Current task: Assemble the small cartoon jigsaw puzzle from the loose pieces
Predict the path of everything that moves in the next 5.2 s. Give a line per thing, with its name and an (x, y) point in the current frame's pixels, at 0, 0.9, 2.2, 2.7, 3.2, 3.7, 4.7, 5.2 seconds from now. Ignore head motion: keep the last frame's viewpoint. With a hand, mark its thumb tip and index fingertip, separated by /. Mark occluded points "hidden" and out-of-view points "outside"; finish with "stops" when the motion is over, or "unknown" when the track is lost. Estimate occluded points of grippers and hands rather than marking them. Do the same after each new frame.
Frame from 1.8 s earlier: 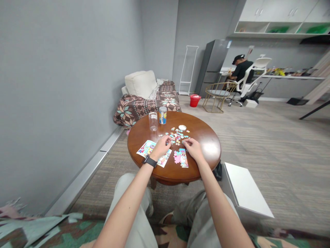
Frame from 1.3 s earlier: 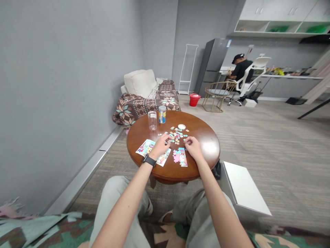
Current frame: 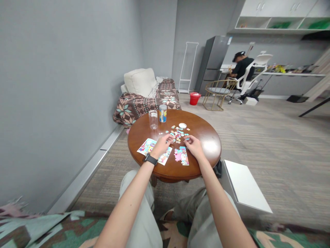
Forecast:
left hand: (171, 141)/(174, 140) (171, 143)/(174, 142) (173, 144)/(174, 142) (171, 140)/(173, 141) (169, 142)/(172, 142) (170, 142)/(174, 140) (160, 140)/(165, 142) (161, 140)/(165, 143)
right hand: (185, 141)/(183, 140) (185, 141)/(183, 140) (186, 139)/(185, 138) (187, 141)/(185, 141) (185, 141)/(184, 141) (187, 140)/(184, 139) (191, 136)/(187, 141) (189, 137)/(186, 141)

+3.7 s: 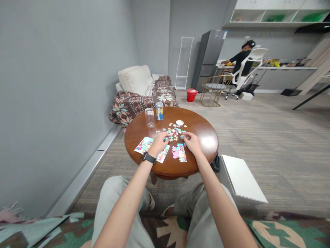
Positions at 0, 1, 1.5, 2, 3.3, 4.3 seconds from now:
left hand: (168, 140)/(171, 138) (158, 138)/(162, 139) (158, 138)/(162, 141) stops

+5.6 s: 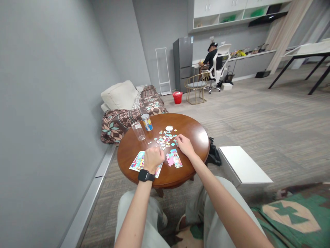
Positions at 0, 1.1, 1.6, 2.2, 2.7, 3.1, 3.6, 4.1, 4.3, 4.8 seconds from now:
left hand: (158, 151)/(159, 154) (158, 169)/(160, 161) (156, 143)/(157, 144) (153, 145)/(156, 148) (152, 148)/(153, 147) (157, 160)/(158, 157) (158, 145)/(158, 145) (160, 148)/(160, 150) stops
right hand: (177, 138)/(176, 142) (177, 138)/(176, 142) (181, 139)/(179, 140) (179, 144)/(175, 141) (177, 143)/(174, 143) (175, 144)/(173, 145) (175, 143)/(173, 144) (174, 143)/(172, 144) (175, 144)/(172, 144) (173, 145)/(169, 145)

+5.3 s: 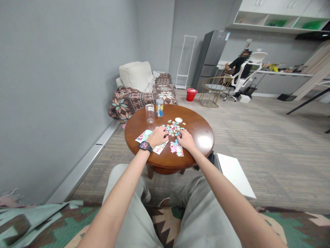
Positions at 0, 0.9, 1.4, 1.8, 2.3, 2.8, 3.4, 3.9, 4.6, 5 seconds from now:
left hand: (167, 136)/(167, 137) (167, 136)/(168, 137) (168, 136)/(167, 137) (168, 135)/(167, 135) (165, 133)/(168, 133) (165, 133)/(168, 133) (167, 136)/(168, 135) (167, 134)/(168, 134) (167, 135)/(169, 135) (160, 129)/(162, 129)

